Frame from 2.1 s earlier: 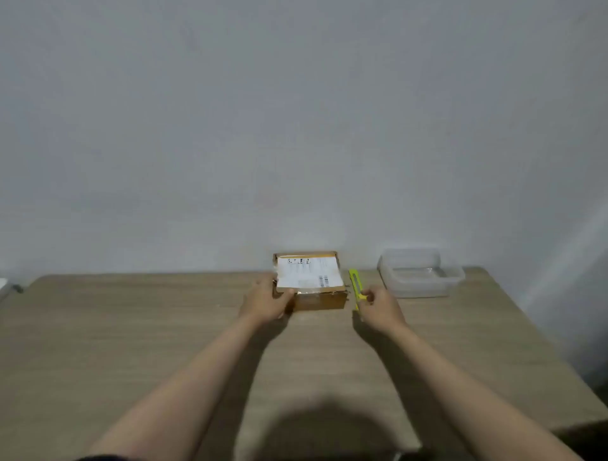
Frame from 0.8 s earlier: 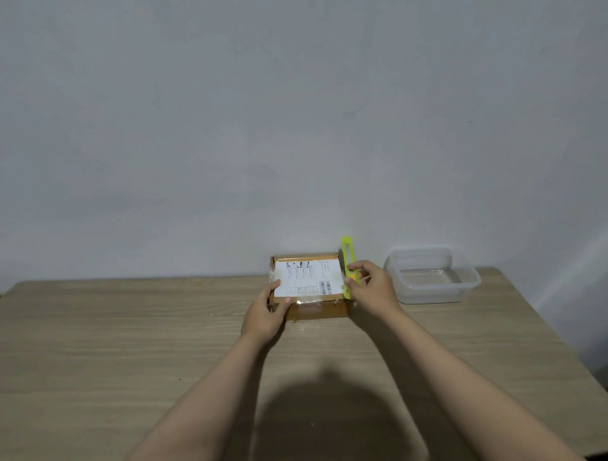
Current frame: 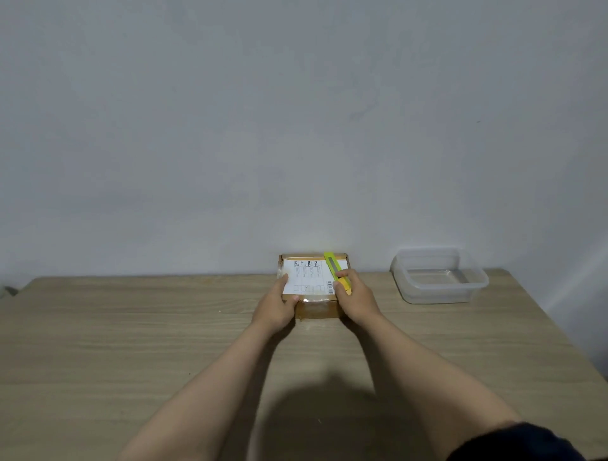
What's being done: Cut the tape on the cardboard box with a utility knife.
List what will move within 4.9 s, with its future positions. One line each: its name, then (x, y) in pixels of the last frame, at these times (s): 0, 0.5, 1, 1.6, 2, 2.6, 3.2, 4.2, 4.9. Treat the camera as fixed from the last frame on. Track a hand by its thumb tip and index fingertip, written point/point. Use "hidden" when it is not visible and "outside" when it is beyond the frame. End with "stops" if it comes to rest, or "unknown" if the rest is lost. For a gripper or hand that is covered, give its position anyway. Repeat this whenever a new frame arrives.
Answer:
cardboard box with white label: (314, 283) (319, 345) (318, 383) (317, 382) (318, 381) (319, 381) (318, 381) (318, 388) (321, 414)
yellow-green utility knife: (337, 272) (354, 333) (370, 361) (373, 377) (387, 374) (387, 374) (386, 392) (412, 430) (399, 418)
left hand: (296, 296)/(285, 275) (296, 370)/(282, 335) (290, 408)/(278, 370) (306, 403)/(294, 358) (306, 408)/(294, 360) (306, 408)/(295, 362) (306, 407)/(293, 362) (285, 402)/(296, 357) outside/(294, 388)
right hand: (336, 283)/(335, 277) (351, 350)/(349, 340) (377, 384)/(369, 367) (373, 392)/(381, 385) (392, 387)/(380, 359) (388, 386)/(382, 357) (393, 400)/(378, 378) (416, 446)/(400, 415) (398, 429)/(392, 402)

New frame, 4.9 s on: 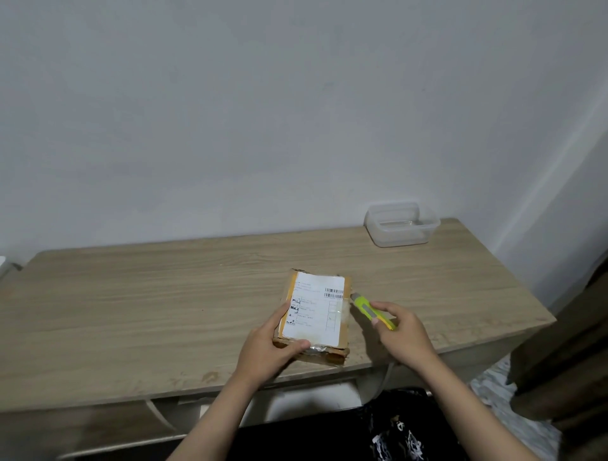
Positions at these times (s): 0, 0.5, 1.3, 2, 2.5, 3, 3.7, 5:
cardboard box with white label: (315, 315) (315, 315) (315, 316) (316, 316) (318, 319) (318, 320) (317, 328) (318, 330)
yellow-green utility knife: (373, 313) (372, 317) (373, 322) (370, 342) (395, 331) (390, 340) (377, 327) (369, 337)
left hand: (309, 345)/(294, 302) (311, 344)/(293, 303) (309, 344)/(292, 304) (310, 341)/(290, 300) (305, 308)/(294, 301) (294, 317)/(294, 292) (307, 357)/(286, 305) (316, 357)/(285, 311)
right hand: (373, 319)/(368, 304) (372, 321)/(365, 307) (373, 326)/(365, 311) (367, 347)/(358, 332) (393, 340)/(388, 321) (388, 349)/(382, 330) (379, 337)/(372, 316) (381, 352)/(370, 336)

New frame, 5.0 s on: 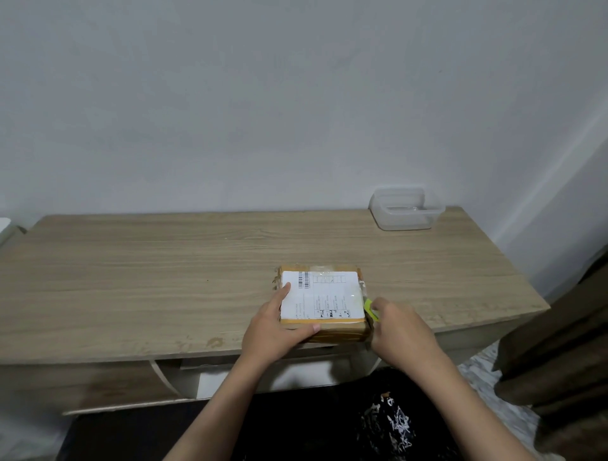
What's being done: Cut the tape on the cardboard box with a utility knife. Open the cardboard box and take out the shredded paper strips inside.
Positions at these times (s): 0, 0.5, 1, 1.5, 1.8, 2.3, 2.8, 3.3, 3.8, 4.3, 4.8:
cardboard box with white label: (322, 302) (322, 302) (310, 290) (304, 278) (296, 272) (286, 265) (270, 254) (280, 246) (281, 246) (281, 246) (286, 259)
yellow-green utility knife: (371, 311) (381, 329) (388, 304) (367, 298) (358, 295) (345, 293) (345, 273) (354, 228) (343, 217) (343, 216) (347, 221)
left hand: (319, 327)/(290, 284) (319, 328)/(289, 284) (290, 303)/(259, 270) (330, 318)/(308, 287) (278, 306)/(274, 281) (321, 287)/(268, 271) (248, 279)/(248, 260) (267, 264)/(254, 250) (268, 263)/(253, 251) (268, 262)/(252, 246) (270, 279)/(251, 263)
right hand: (382, 325)/(373, 310) (385, 339)/(374, 322) (389, 312)/(378, 290) (377, 310)/(364, 282) (368, 308)/(356, 279) (352, 306)/(341, 277) (345, 287)/(343, 265) (351, 233)/(351, 226) (344, 224)/(346, 219) (339, 222)/(341, 216) (306, 276)/(316, 251)

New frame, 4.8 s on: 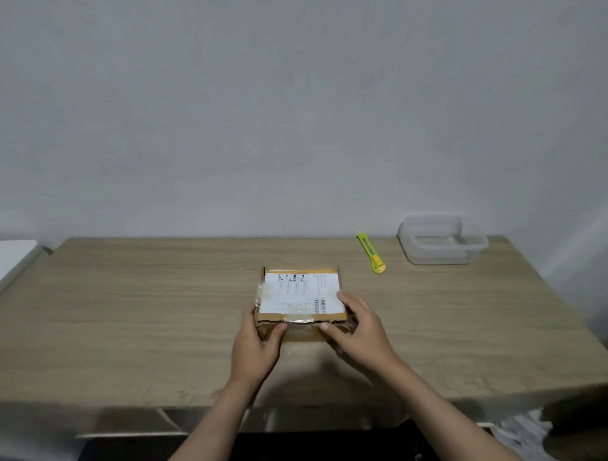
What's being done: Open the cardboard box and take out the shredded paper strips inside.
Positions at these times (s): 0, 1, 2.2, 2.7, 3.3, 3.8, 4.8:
cardboard box with white label: (301, 301) (307, 343) (305, 338) stops
bunch of white shredded paper: hidden (305, 336) (306, 328) (306, 330) (308, 333) (308, 330) (304, 317)
left hand: (283, 324)/(262, 304) (286, 376)/(260, 347) (291, 351)/(288, 300) (293, 354)/(295, 303) (292, 364)/(291, 313) (296, 361)/(292, 313) (300, 344)/(291, 296)
right hand: (323, 325)/(335, 294) (327, 303)/(343, 275) (308, 354)/(321, 303) (309, 358)/(320, 311) (312, 363)/(317, 314) (314, 358)/(313, 315) (312, 340)/(311, 296)

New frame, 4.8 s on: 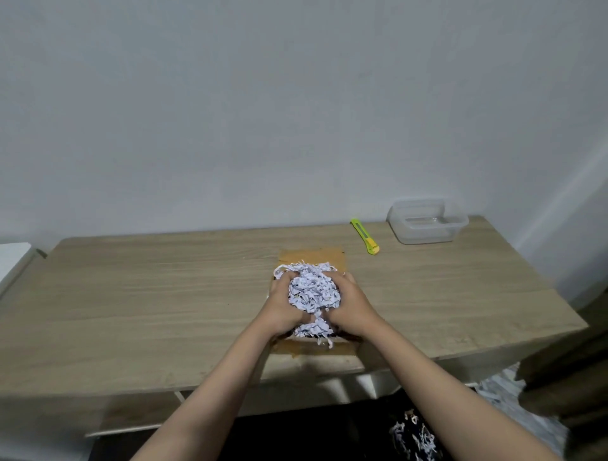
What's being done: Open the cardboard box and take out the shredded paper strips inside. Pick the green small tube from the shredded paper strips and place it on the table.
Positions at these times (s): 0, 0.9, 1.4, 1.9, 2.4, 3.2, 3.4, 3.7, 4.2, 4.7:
bunch of white shredded paper: (313, 295) (458, 262) (478, 280) (479, 277) (488, 284) stops
small green tube on cardboard backing: hidden hidden hidden hidden (477, 301) (460, 298) (466, 297) (488, 294) (479, 299) (473, 301)
left hand: (311, 318)/(298, 277) (442, 286)/(420, 252) (468, 295)/(425, 264) (456, 295)/(446, 271) (441, 303)/(443, 289) (445, 315)/(427, 287) stops
right hand: (322, 313)/(318, 275) (460, 283)/(448, 253) (476, 300)/(457, 263) (472, 290)/(461, 281) (489, 288)/(480, 278) (467, 304)/(464, 284) (469, 305)/(471, 282) (480, 302)/(483, 278) (481, 314)/(493, 294) (472, 312)/(480, 293)

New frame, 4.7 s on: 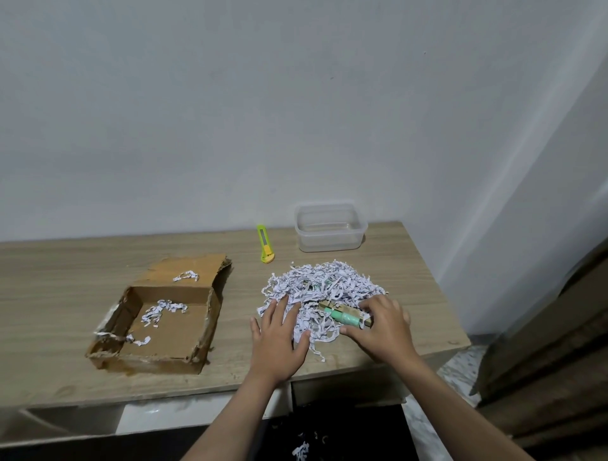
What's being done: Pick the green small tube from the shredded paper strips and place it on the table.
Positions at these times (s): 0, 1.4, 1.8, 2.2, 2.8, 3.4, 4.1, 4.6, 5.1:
small green tube on cardboard backing: (345, 315) (364, 285) (384, 250) (382, 261) (387, 269) stops
left hand: (307, 328)/(299, 301) (307, 329)/(299, 302) (306, 328)/(298, 299) (312, 326)/(301, 294) (304, 320)/(294, 291) (303, 320)/(292, 290) stops
right hand: (340, 327)/(358, 306) (357, 298)/(365, 285) (378, 256)/(387, 243) (373, 262)/(385, 260) (336, 297)/(332, 294) (325, 277)/(325, 271) (339, 284)/(336, 274) (334, 291)/(334, 286) (327, 292)/(328, 285)

